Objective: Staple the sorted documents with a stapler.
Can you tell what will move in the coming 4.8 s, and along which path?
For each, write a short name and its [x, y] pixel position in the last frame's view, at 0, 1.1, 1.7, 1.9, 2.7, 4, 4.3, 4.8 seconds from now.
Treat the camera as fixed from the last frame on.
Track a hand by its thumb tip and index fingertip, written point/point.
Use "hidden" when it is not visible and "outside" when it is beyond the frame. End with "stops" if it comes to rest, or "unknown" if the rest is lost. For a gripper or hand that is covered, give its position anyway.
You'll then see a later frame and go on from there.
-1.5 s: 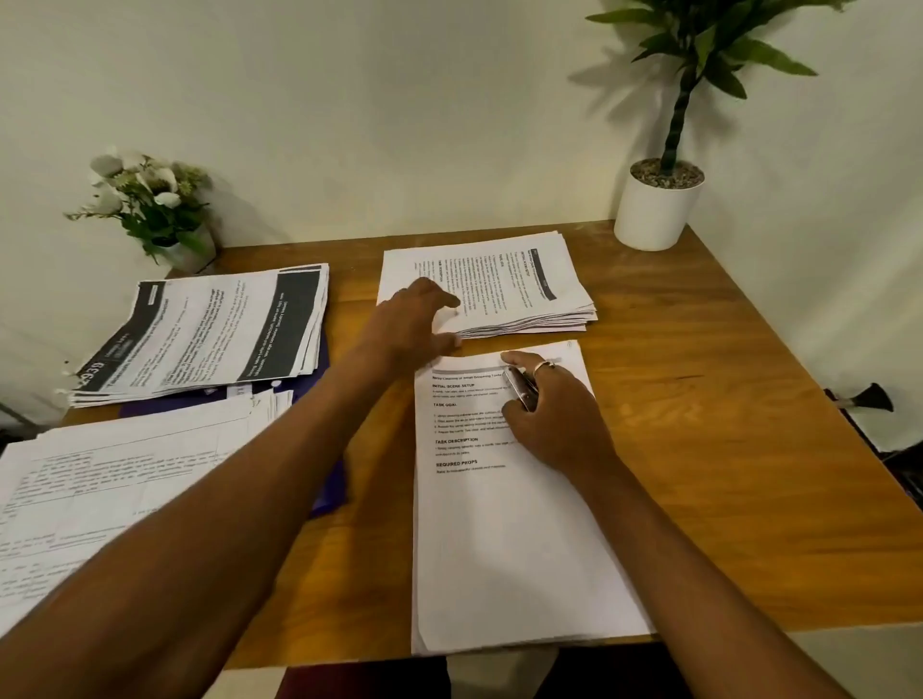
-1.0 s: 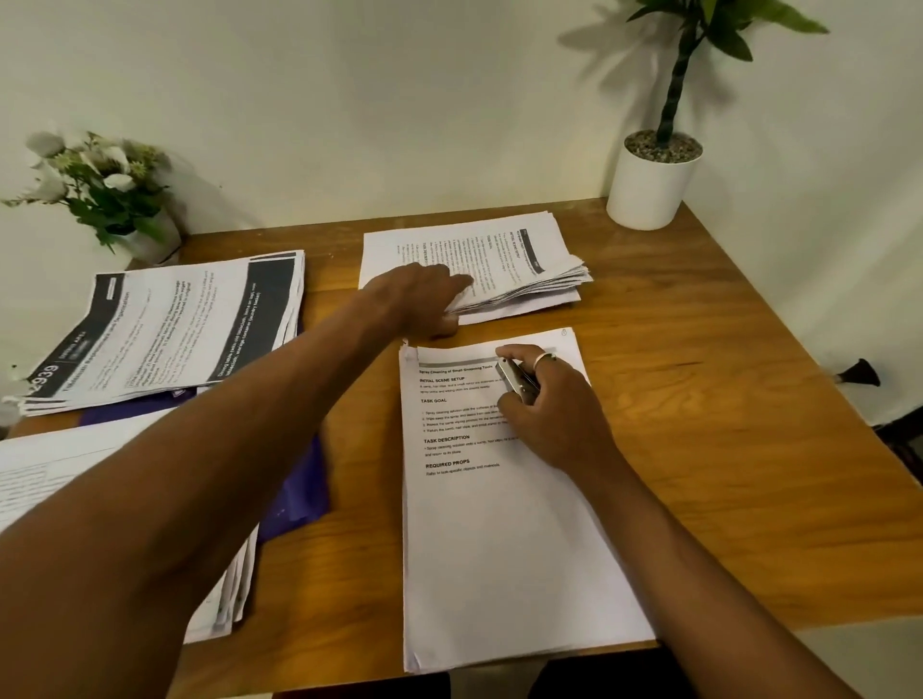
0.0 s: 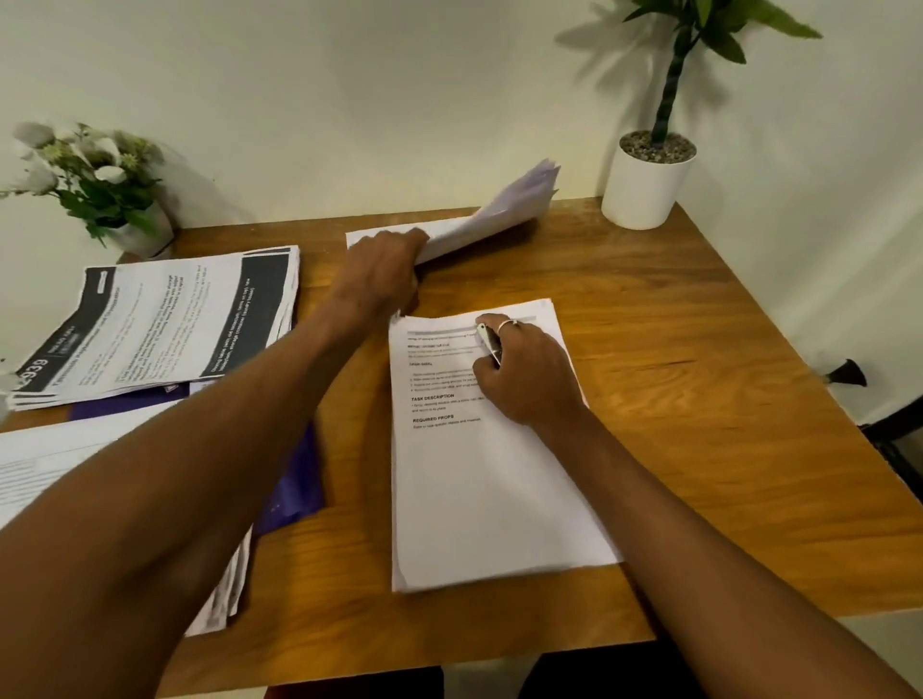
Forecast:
paper stack with dark header bar: [454, 231] [492, 308] [430, 484] [418, 487] [441, 421] [453, 456] [444, 478] [444, 479]
paper stack with half-blank top page: [490, 432] [499, 347] [499, 347] [499, 347] hidden hidden hidden hidden
small blue and silver stapler: [489, 344] [563, 381] [549, 418] hidden hidden hidden hidden hidden
left hand: [416, 275]/[420, 248] [516, 434]/[483, 335] [358, 435]/[360, 423] [341, 428]/[347, 414] [354, 409]/[357, 389] [301, 434]/[306, 392] [308, 456]/[302, 433] [315, 491]/[304, 466]
right hand: [482, 352]/[486, 313] [518, 336]/[512, 305] [492, 369]/[514, 352] [504, 373]/[518, 371] [510, 409]/[510, 390] [583, 451]/[573, 397] [573, 460]/[580, 428] [570, 468]/[576, 444]

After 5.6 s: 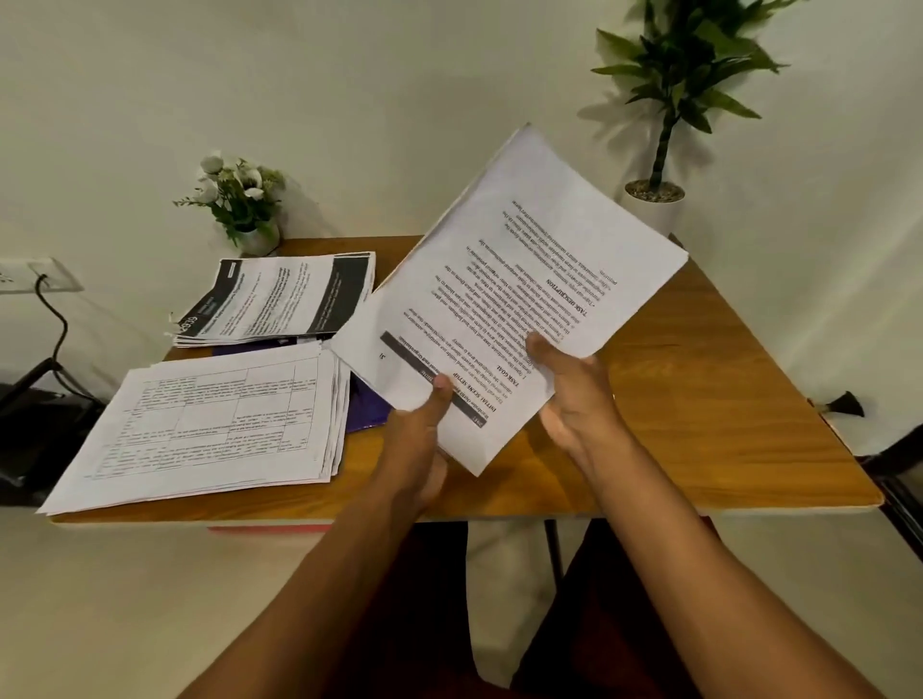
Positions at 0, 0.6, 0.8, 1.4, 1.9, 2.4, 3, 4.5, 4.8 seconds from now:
paper stack with dark header bar: [508, 298] [506, 298] [512, 315] [465, 286] [482, 308] [491, 348] [495, 360] [512, 303] [509, 319]
left hand: [452, 383]/[445, 364] [451, 298]/[446, 283] [467, 314]/[445, 303] [437, 342]/[433, 325] [423, 354]/[414, 327] [399, 337]/[401, 312] [396, 363]/[397, 352] [454, 308]/[454, 295] [445, 334]/[454, 324]
right hand: [520, 346]/[535, 313] [543, 323]/[544, 300] [552, 331]/[555, 323] [552, 340]/[568, 317] [550, 364]/[553, 336] [578, 358]/[573, 327] [584, 363]/[584, 338] [553, 318]/[558, 303] [554, 340]/[554, 330]

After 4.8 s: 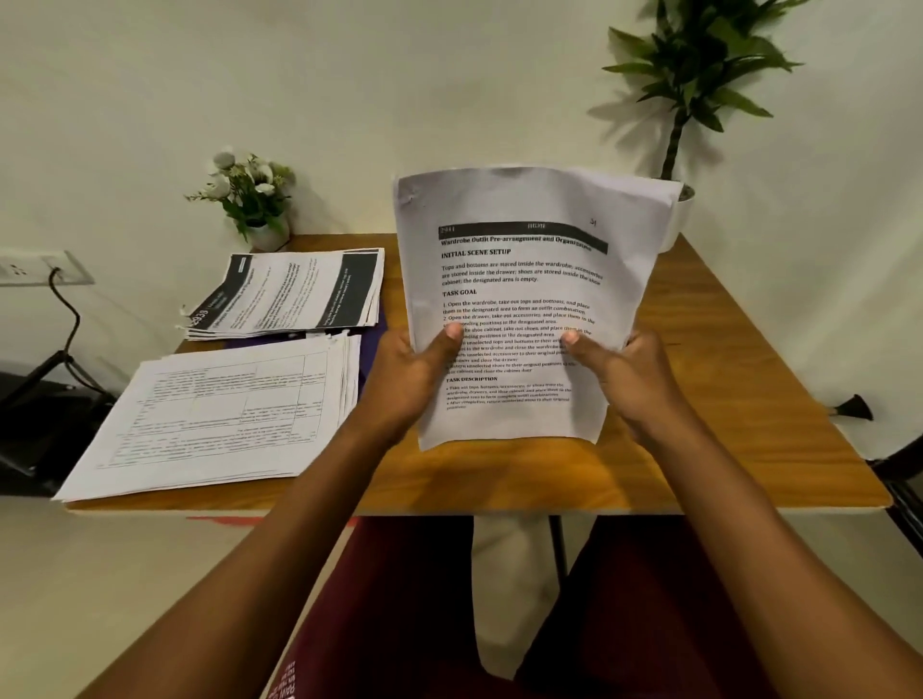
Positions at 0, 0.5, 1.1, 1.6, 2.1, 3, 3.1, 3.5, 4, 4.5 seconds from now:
paper stack with dark header bar: [519, 314] [514, 337] [503, 432] [504, 438] stops
small blue and silver stapler: hidden hidden [589, 369] [584, 363] [567, 301] [484, 319] [484, 317] [477, 314] stops
left hand: [456, 328]/[464, 319] [462, 352]/[465, 340] [453, 366]/[446, 368] [455, 372]/[450, 379] [455, 371]/[451, 377] [458, 370]/[456, 381] stops
right hand: [563, 336]/[564, 325] [564, 356]/[560, 346] [565, 379]/[577, 396] [586, 403]/[584, 366] [559, 310]/[556, 306] [487, 322]/[475, 306] [486, 319]/[473, 306] [480, 309]/[465, 307] [467, 320]/[458, 315] [479, 317]/[465, 305]

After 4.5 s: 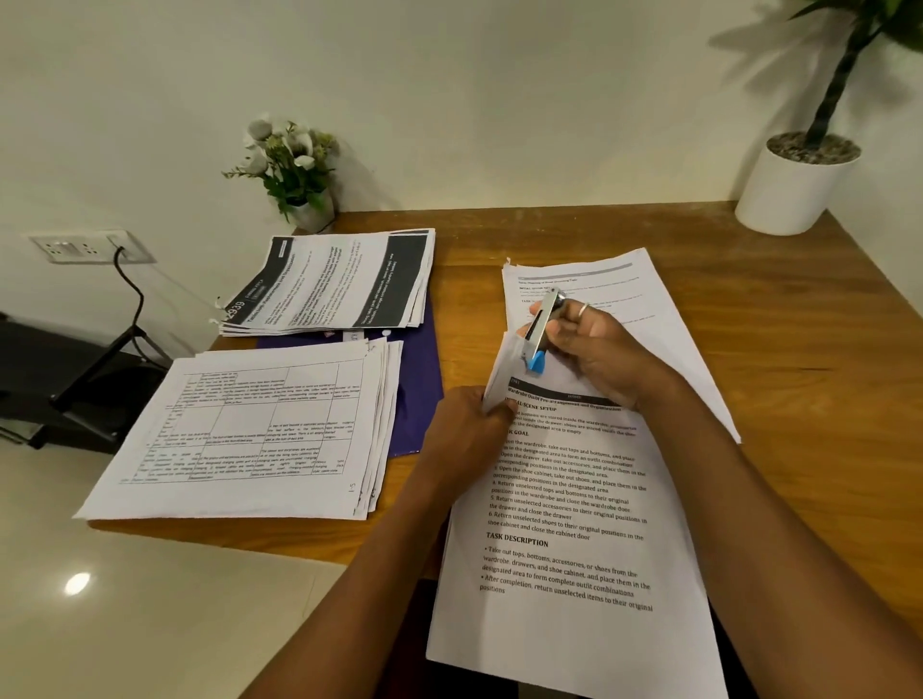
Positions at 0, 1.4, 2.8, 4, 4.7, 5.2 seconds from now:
paper stack with dark header bar: [574, 499] [600, 378] [601, 351] stops
small blue and silver stapler: [542, 330] [795, 397] stops
paper stack with printed table: [252, 428] [252, 428] [252, 428] [248, 433] [265, 422] [408, 423]
left hand: [515, 397]/[515, 409] [528, 313]/[525, 309] [358, 386]/[361, 358] [329, 414]/[311, 400] [306, 409]/[266, 369] [400, 336]/[397, 325]
right hand: [546, 326]/[529, 310] [658, 379]/[670, 337] [443, 399]/[443, 374] [352, 406]/[395, 355] [363, 397]/[368, 385] [521, 372]/[520, 363]

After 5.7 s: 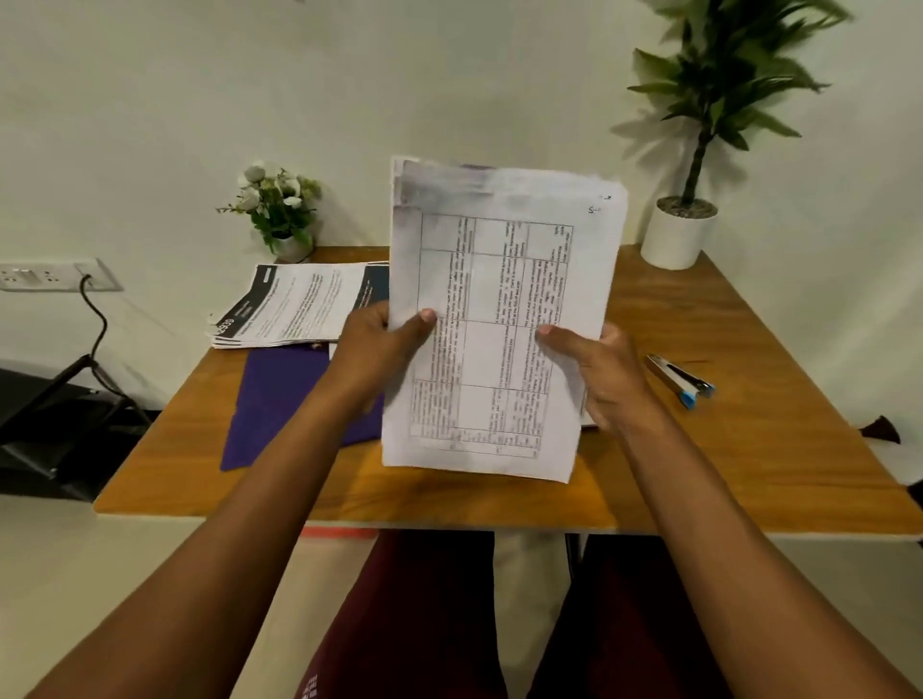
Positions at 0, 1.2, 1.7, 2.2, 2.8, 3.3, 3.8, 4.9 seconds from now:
paper stack with printed table: [493, 324] [475, 305] [517, 309] [537, 360] [530, 375] [501, 328] [570, 306] [539, 338]
left hand: [433, 311]/[431, 317] [457, 366]/[453, 348] [421, 333]/[414, 310] [431, 344]/[433, 328] [432, 382]/[437, 368] [424, 377]/[430, 366] [431, 360]/[421, 332] [474, 368]/[478, 357]
right hand: [540, 334]/[543, 309] [563, 382]/[569, 367] [584, 360]/[595, 321] [615, 364]/[624, 341] [606, 393]/[616, 362] [612, 383]/[614, 362] [591, 349]/[599, 317] [580, 379]/[579, 357]

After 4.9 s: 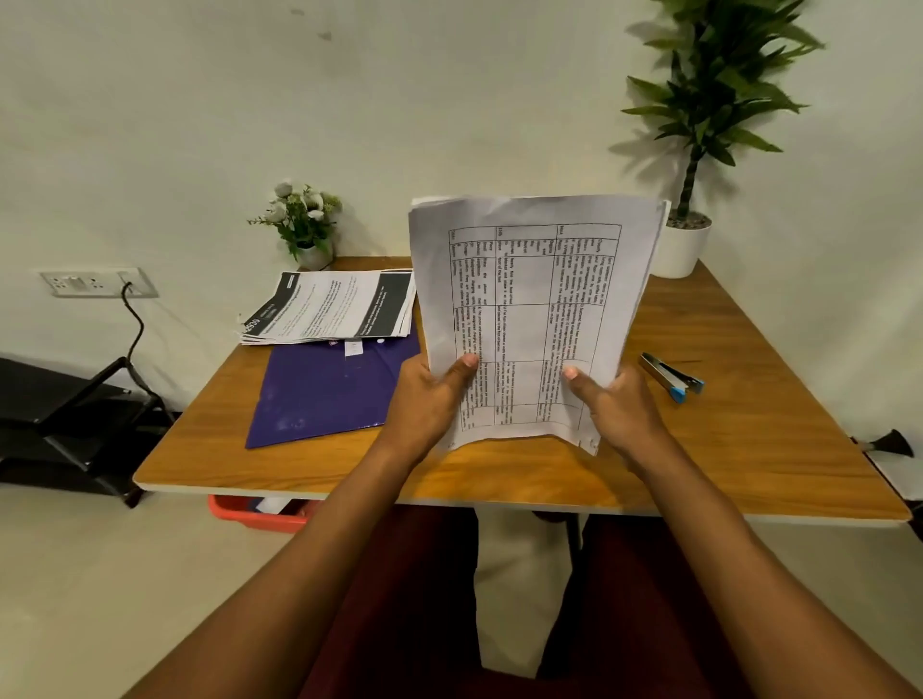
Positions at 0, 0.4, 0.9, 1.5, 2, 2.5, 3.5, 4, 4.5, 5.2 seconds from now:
small blue and silver stapler: [671, 378] [671, 378] [671, 378] [671, 378] [671, 378] [671, 378] [671, 378] [671, 378] [671, 378] [654, 367]
paper stack with printed table: [526, 324] [497, 323] [498, 312] [512, 355] [509, 366] [531, 318] [534, 332] [533, 321] [522, 382] [522, 433]
left hand: [471, 354]/[475, 345] [453, 368]/[458, 358] [457, 355]/[445, 326] [429, 346]/[433, 332] [431, 384]/[433, 372] [477, 391]/[471, 372] [472, 333]/[482, 332] [474, 346]/[479, 337] [465, 329]/[471, 332] [477, 370]/[480, 372]
right hand: [567, 366]/[568, 348] [560, 387]/[564, 373] [566, 358]/[578, 325] [581, 358]/[589, 340] [582, 389]/[590, 372] [553, 355]/[573, 326] [570, 336]/[579, 316] [570, 346]/[576, 330] [557, 402]/[553, 379] [653, 385]/[671, 381]

